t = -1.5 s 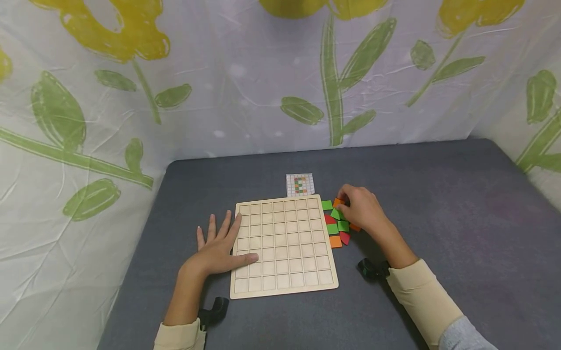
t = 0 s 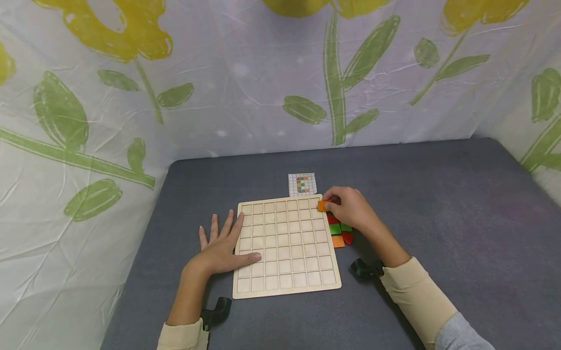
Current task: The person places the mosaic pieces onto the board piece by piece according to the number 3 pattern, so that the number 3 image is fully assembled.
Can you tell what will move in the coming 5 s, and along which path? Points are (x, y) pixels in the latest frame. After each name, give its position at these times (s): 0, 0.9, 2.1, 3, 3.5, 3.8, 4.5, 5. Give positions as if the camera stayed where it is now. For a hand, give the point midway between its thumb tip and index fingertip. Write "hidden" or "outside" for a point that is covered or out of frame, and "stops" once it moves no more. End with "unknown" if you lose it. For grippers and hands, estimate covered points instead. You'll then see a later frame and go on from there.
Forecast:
orange square tile: (323, 206) (312, 208) (303, 212) (293, 215) stops
right hand: (319, 204) (307, 206) (299, 211) (290, 214) (289, 214) (290, 215) (289, 213) (297, 214)

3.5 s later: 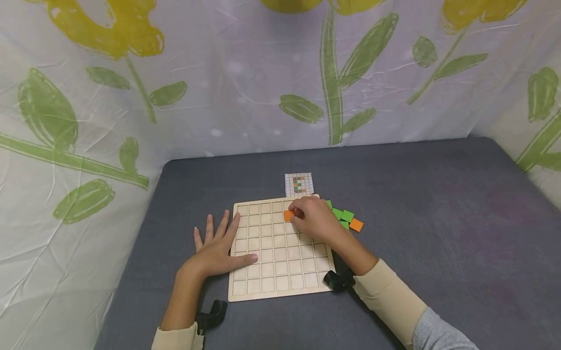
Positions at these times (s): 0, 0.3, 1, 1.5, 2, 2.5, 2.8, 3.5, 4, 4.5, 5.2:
green square tile: hidden hidden hidden hidden (326, 205) (326, 205) (326, 205) (321, 206) (310, 210) (300, 211) (291, 214)
right hand: (286, 214) (286, 215) (285, 214) (294, 214) (324, 201) (320, 206) (320, 207) (317, 209) (305, 215) (297, 217) (290, 218)

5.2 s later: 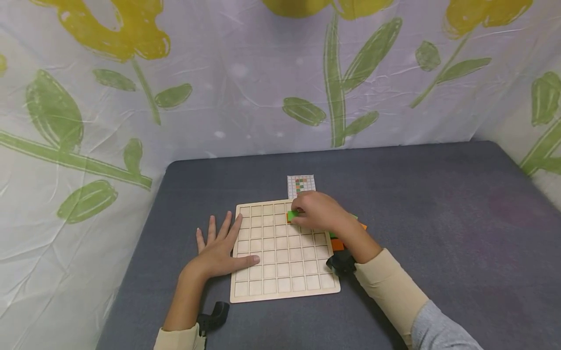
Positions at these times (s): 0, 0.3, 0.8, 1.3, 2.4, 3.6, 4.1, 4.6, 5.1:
green square tile: (293, 216) (289, 217) (285, 219) (281, 219) stops
right hand: (292, 220) (289, 222) (283, 222) (280, 223) (276, 223) (326, 223) (324, 223) (326, 221) (329, 223)

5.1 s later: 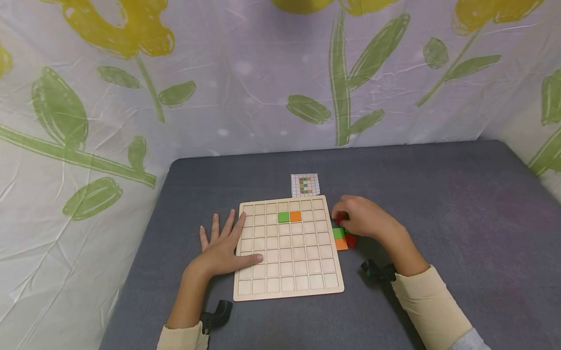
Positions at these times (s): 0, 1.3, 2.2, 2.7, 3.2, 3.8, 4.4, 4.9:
red quarter-circle tile: (340, 217) (339, 218) (326, 218) (314, 219) (307, 218) (298, 216) (288, 217) (280, 218)
right hand: (333, 222) (337, 222) (324, 221) (314, 222) (307, 220) (299, 218) (287, 219) (279, 218)

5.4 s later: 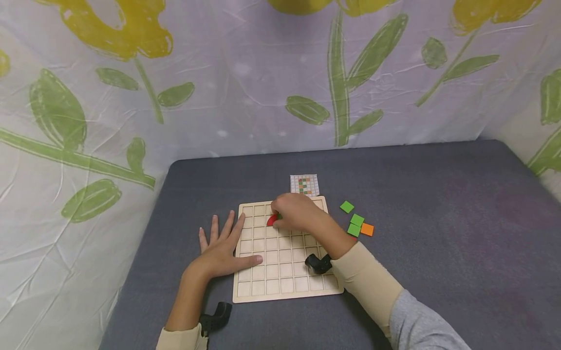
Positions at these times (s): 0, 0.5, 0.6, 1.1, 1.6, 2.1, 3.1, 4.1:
right hand: (272, 223) (270, 223) (270, 223) (269, 223) (271, 225) (282, 227) (344, 204) (341, 209)

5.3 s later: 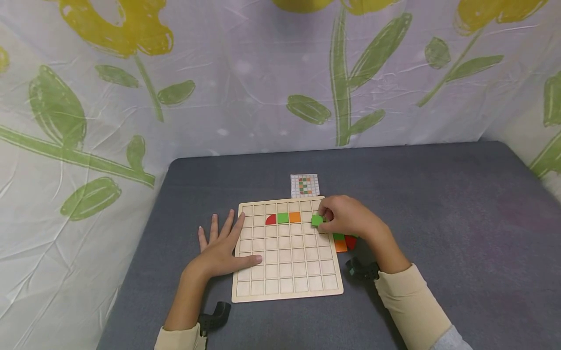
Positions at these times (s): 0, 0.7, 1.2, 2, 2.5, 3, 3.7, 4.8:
green square tile: (316, 221) (306, 229) (302, 232) (285, 234) (276, 233) (273, 231) stops
right hand: (316, 224) (306, 232) (302, 234) (286, 236) (279, 235) (272, 234) (270, 232) (310, 234)

